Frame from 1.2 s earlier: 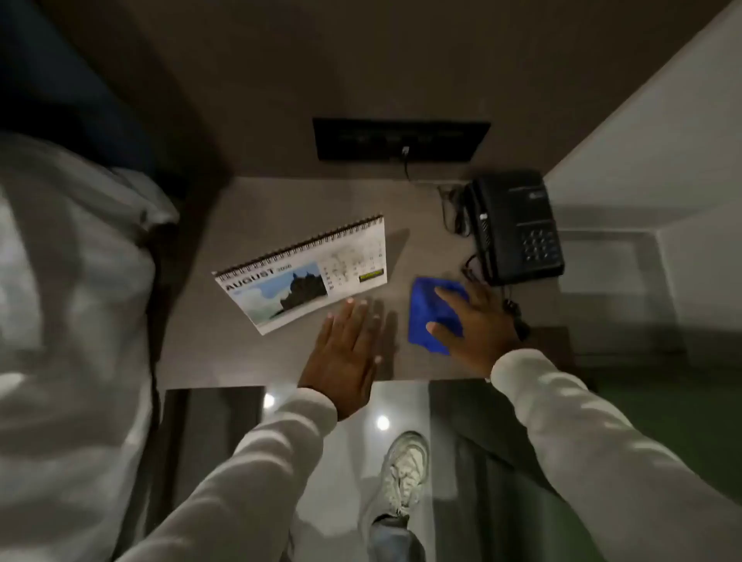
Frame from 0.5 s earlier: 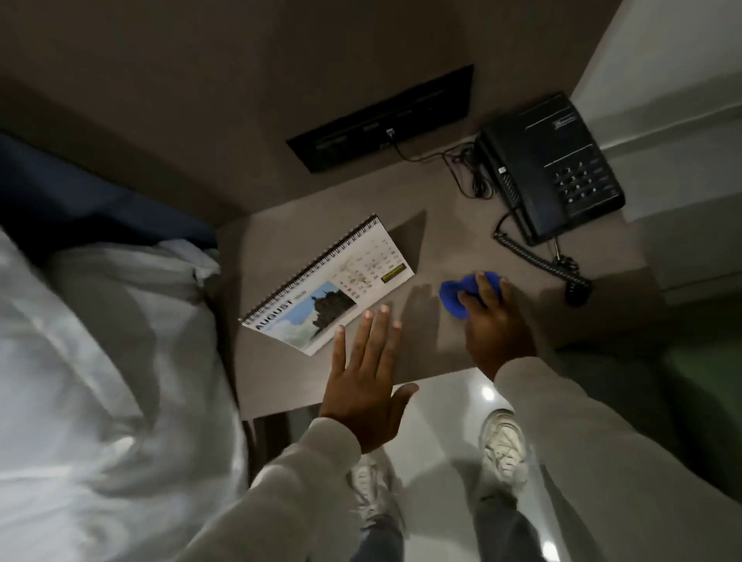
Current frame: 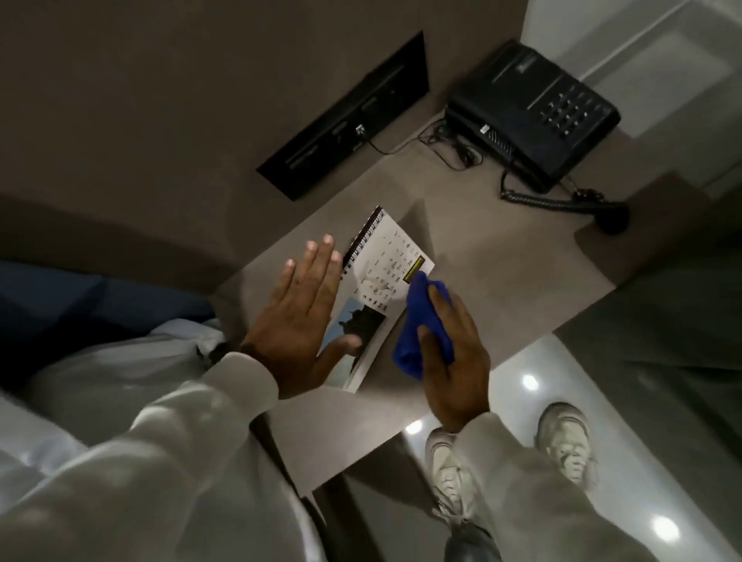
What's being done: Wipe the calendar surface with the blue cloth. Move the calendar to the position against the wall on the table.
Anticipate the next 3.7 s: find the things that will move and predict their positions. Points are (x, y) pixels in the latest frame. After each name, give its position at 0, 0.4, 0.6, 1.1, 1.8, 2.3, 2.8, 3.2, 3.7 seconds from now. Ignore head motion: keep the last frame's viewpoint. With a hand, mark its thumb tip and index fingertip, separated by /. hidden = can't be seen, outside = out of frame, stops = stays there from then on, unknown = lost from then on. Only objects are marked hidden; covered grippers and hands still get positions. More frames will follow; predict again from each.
blue cloth: (422, 326) (370, 322) (361, 327) (360, 310) (385, 296) (381, 307) (398, 285) (409, 347) (496, 267)
left hand: (360, 333)/(336, 259) (363, 340)/(343, 256) (364, 341)/(346, 255) (363, 342)/(354, 256) (366, 345)/(352, 256) (365, 343)/(351, 256) (364, 344)/(350, 259) (362, 345)/(344, 262) (291, 350)/(239, 308)
right hand: (424, 326)/(438, 286) (364, 333)/(379, 295) (343, 341)/(370, 302) (347, 320)/(369, 285) (374, 300)/(396, 267) (371, 310)/(393, 278) (391, 286)/(412, 262) (410, 345)/(407, 308) (485, 283)/(489, 243)

